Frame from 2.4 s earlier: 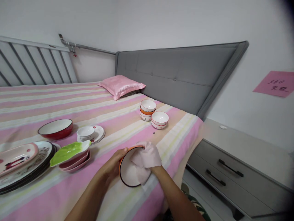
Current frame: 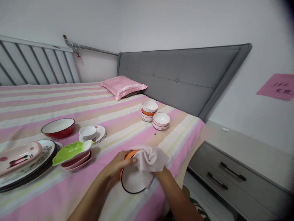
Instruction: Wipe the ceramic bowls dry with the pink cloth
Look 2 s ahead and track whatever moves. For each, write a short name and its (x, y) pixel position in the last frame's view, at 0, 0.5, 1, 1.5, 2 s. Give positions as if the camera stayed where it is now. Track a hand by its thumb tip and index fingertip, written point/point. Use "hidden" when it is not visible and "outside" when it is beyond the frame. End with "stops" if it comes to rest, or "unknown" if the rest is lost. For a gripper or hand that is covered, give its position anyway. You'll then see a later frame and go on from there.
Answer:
orange ceramic bowl: (134, 172) (130, 156) (130, 144) (141, 151) (141, 154)
left hand: (138, 161)/(145, 154) (127, 147)/(131, 143) (133, 149)/(124, 137) (147, 160)/(137, 142) (127, 147)/(129, 148)

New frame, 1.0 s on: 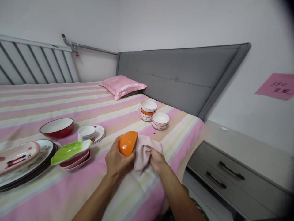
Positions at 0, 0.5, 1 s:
orange ceramic bowl: (128, 144) (139, 151) (140, 154)
left hand: (132, 149)/(122, 136) (146, 160)/(136, 142) (126, 147)/(128, 148)

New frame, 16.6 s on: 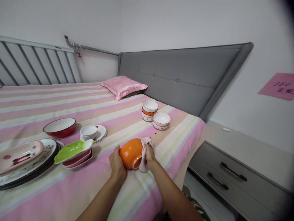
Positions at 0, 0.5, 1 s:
orange ceramic bowl: (131, 153) (130, 152) (136, 149)
left hand: (120, 144)/(122, 150) (118, 146)/(119, 146) (125, 148)/(126, 146)

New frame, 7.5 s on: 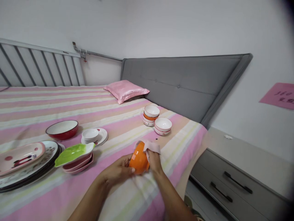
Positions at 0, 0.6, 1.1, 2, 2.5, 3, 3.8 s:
orange ceramic bowl: (139, 159) (138, 161) (136, 163) (141, 157) (134, 155) (129, 151) (120, 140)
pink cloth: hidden (135, 158) (146, 149) (147, 145) (142, 143) (142, 149) (128, 154)
left hand: (138, 172)/(146, 163) (135, 172)/(138, 162) (129, 177)/(139, 167) (139, 169)/(139, 147) (136, 162)/(133, 143) (129, 150)/(128, 144) (119, 144)/(124, 144)

